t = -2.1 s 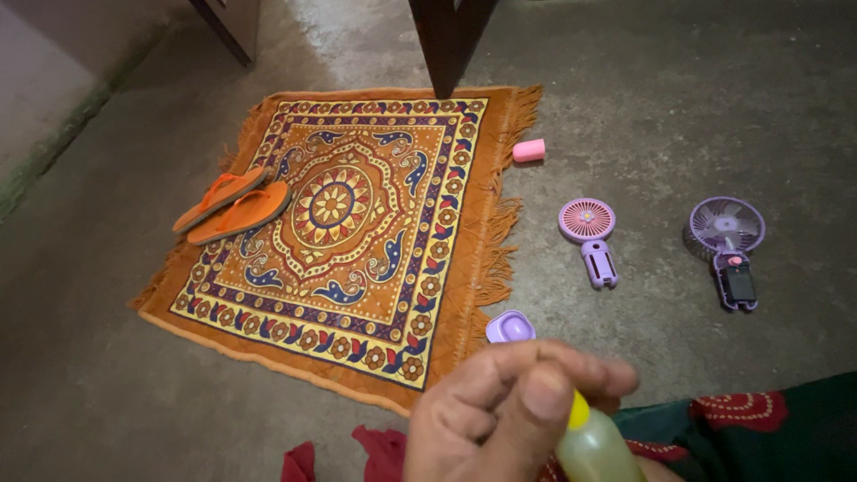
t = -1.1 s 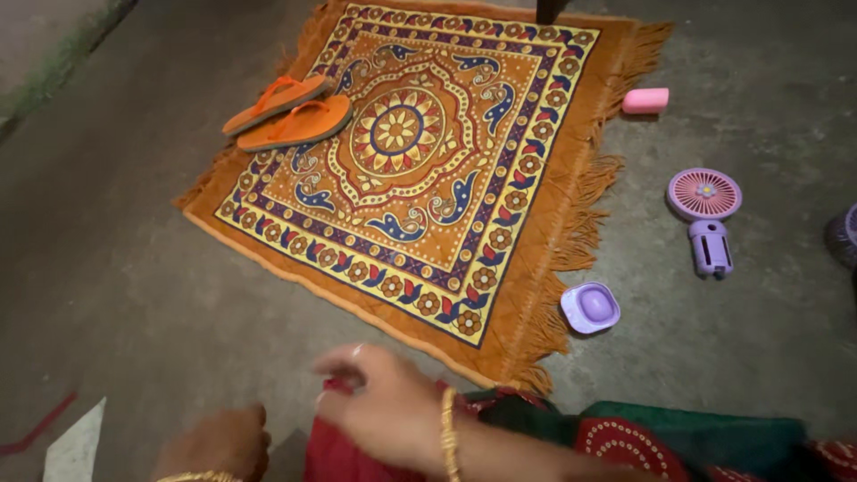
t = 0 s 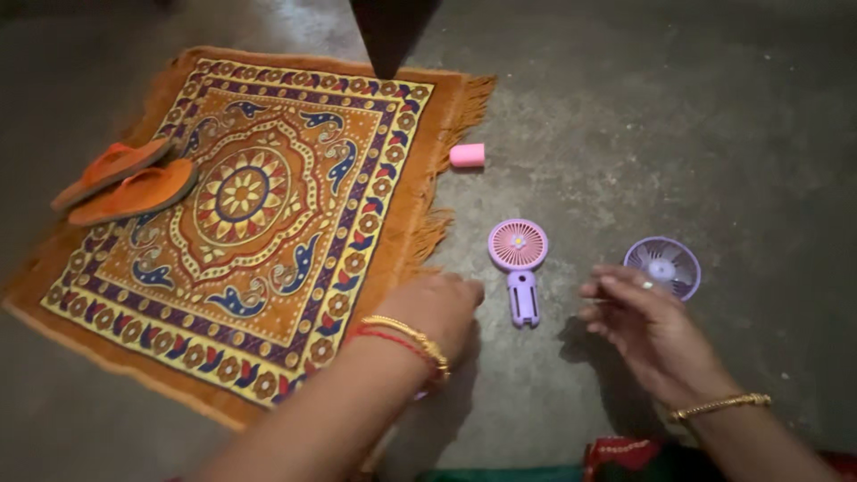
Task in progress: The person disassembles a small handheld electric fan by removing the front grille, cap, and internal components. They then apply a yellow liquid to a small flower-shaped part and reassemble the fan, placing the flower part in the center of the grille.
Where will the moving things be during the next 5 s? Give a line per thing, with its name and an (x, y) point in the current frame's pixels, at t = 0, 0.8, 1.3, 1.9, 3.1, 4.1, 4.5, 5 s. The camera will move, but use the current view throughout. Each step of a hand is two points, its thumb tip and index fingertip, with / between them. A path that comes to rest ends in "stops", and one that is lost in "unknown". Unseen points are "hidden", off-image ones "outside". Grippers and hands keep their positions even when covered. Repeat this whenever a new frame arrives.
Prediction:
purple fan front cover with pink grille: (520, 262) (533, 240) (550, 266) (556, 256) (559, 258) (562, 253) stops
left hand: (469, 320)/(466, 304) (535, 296)/(502, 275) (544, 322)/(512, 304) (544, 247)/(517, 243) (552, 235)/(533, 225) (556, 230)/(544, 224) (562, 239)/(546, 225) (562, 231)/(549, 227)
right hand: (622, 283)/(604, 277) (589, 269)/(577, 264) (574, 278)/(561, 272) (578, 266)/(564, 265) (580, 268)/(573, 265) (583, 265)/(574, 262) stops

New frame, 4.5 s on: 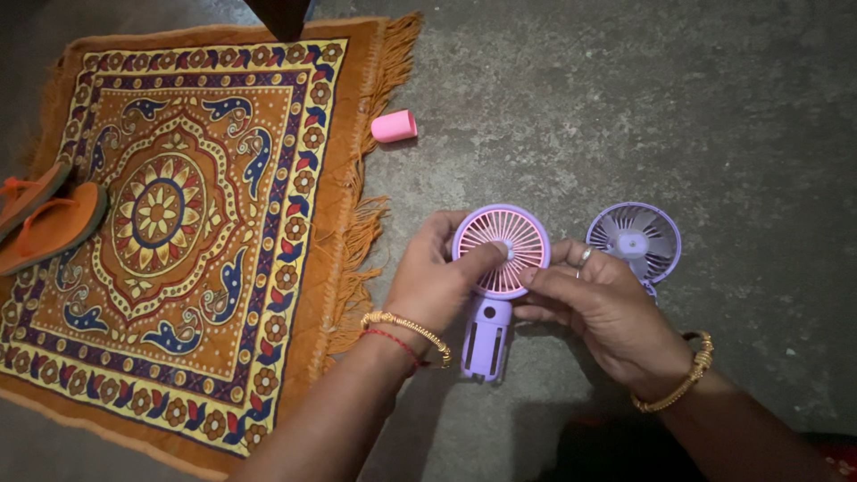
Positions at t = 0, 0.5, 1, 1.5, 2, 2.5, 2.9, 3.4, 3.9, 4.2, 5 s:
purple fan front cover with pink grille: (498, 274) (501, 275) (498, 274) (501, 274) (500, 274) (501, 273) (502, 272) (502, 273) (500, 270) (509, 259) hidden
left hand: (501, 246)/(486, 223) (498, 237)/(489, 224) (504, 244)/(488, 224) (499, 231)/(490, 225) (505, 237)/(488, 226) (496, 234)/(488, 222) (504, 253)/(487, 220) (501, 245)/(489, 225) (502, 219)/(477, 214) (453, 235)/(419, 221) (221, 410)/(210, 382)
right hand: (535, 271)/(529, 263) (538, 269)/(530, 266) (535, 270)/(526, 265) (535, 270)/(528, 264) (534, 269)/(528, 259) (535, 268)/(528, 259) (534, 266)/(531, 258) (536, 270)/(530, 260) (537, 262)/(525, 258) (541, 249)/(537, 243) (260, 450)/(256, 408)

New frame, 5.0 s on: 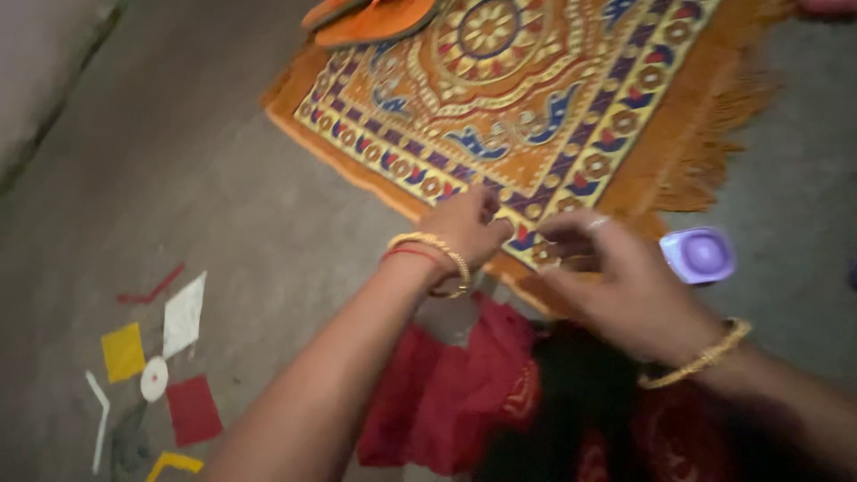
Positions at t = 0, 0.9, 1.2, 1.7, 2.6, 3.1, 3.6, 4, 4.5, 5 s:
yellow liquid bottle with nozzle: hidden (301, 368) (306, 390) (423, 248) outside outside outside outside stops
left hand: (508, 230)/(491, 206) (293, 384)/(292, 365) (331, 374)/(328, 346) (432, 250)/(403, 224) outside outside outside outside outside/(802, 244) outside/(825, 205)
right hand: (558, 272)/(555, 238) (352, 341)/(355, 327) (377, 331)/(377, 319) (540, 287)/(535, 265) outside outside outside outside outside outside

